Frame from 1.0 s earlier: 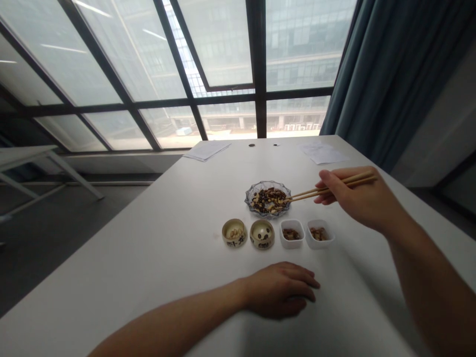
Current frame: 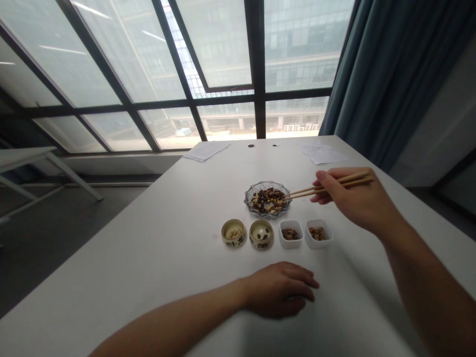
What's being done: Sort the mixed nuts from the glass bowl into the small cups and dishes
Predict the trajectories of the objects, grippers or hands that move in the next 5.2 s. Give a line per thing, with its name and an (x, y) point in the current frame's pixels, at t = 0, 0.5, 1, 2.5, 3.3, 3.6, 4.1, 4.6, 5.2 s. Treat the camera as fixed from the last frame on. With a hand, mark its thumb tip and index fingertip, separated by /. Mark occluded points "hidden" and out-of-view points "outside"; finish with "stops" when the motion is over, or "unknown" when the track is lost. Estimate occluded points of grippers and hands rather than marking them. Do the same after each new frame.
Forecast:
pair of wooden chopsticks: (329, 186) (303, 190) (305, 187) (318, 190) (289, 203) (290, 203) (298, 194) (382, 199) (377, 195)
right hand: (312, 172)/(312, 187) (294, 182)/(295, 192) (301, 175)/(300, 187) (304, 178)/(305, 191) (282, 198)/(284, 208) (282, 197)/(285, 208) (290, 185)/(291, 196) (352, 184)/(358, 201) (347, 181)/(350, 196)

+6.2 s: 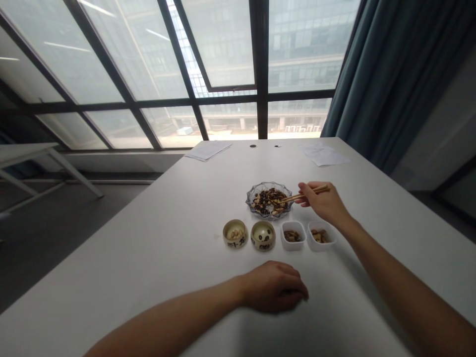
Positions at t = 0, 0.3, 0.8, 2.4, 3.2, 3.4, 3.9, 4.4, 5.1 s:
pair of wooden chopsticks: (305, 194) (307, 195) (324, 189) (423, 213) (399, 192) (367, 189) (305, 195) (298, 199) (312, 192)
left hand: (300, 299)/(308, 303) (300, 299)/(307, 302) (299, 299)/(310, 301) (301, 297)/(310, 299) (301, 297)/(310, 299) (303, 304)/(313, 303) (301, 306)/(318, 302) stops
right hand: (296, 182)/(298, 194) (301, 179)/(303, 193) (315, 168)/(315, 185) (388, 192)/(388, 214) (367, 176)/(366, 195) (346, 174)/(347, 191) (297, 182)/(298, 196) (289, 191)/(293, 205) (303, 178)/(302, 192)

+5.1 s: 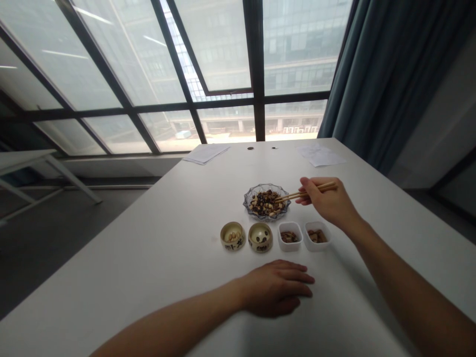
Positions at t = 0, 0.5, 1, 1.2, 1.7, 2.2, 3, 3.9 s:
pair of wooden chopsticks: (306, 192) (292, 202) (292, 202) (298, 198) (297, 198) (302, 194) (364, 202) (301, 194)
right hand: (297, 179)/(296, 193) (284, 194)/(287, 204) (284, 193)/(286, 204) (289, 187)/(290, 200) (289, 189)/(291, 201) (297, 178)/(298, 191) (337, 189)/(346, 202) (295, 178)/(294, 192)

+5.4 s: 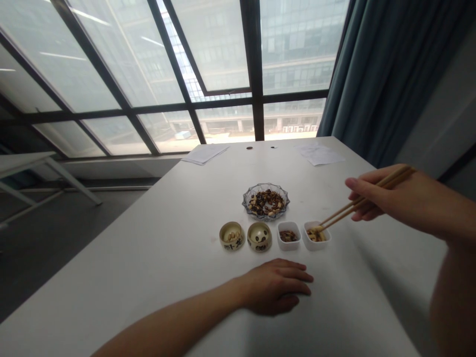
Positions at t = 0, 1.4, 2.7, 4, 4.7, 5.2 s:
pair of wooden chopsticks: (366, 199) (299, 196) (296, 198) (341, 198) (322, 187) (300, 193)
right hand: (335, 181)/(346, 195) (289, 185)/(292, 196) (289, 189)/(293, 202) (324, 171)/(327, 193) (311, 167)/(312, 183) (293, 181)/(294, 192)

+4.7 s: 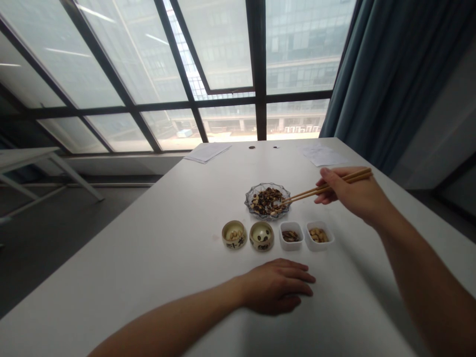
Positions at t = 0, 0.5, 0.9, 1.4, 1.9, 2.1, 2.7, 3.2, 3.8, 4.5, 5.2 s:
pair of wooden chopsticks: (327, 187) (304, 193) (302, 195) (318, 185) (349, 197) (333, 207) (324, 189) (303, 194) (313, 188) (335, 205) (301, 203)
brown nut: hidden hidden hidden (281, 193) (293, 216) (294, 230) hidden hidden hidden hidden hidden
right hand: (317, 168)/(317, 184) (298, 182)/(298, 192) (298, 184)/(298, 198) (317, 166)/(312, 185) (330, 172)/(330, 197) (307, 189)/(319, 211) (313, 172)/(312, 189) (296, 184)/(296, 193) (309, 170)/(308, 186) (313, 186)/(318, 206) (288, 195)/(295, 208)

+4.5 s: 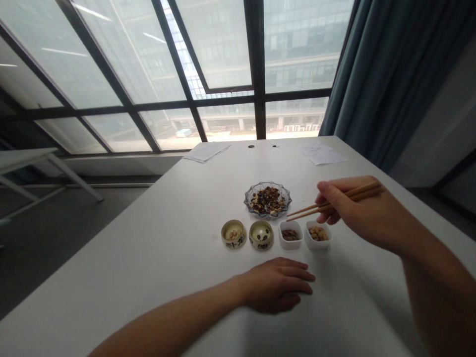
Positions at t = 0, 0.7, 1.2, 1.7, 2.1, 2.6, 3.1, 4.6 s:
pair of wooden chopsticks: (335, 203) (300, 202) (302, 195) (300, 198) (298, 200) (298, 200) (299, 198) (301, 193)
right hand: (312, 184)/(317, 205) (287, 193)/(294, 207) (291, 186)/(292, 198) unknown

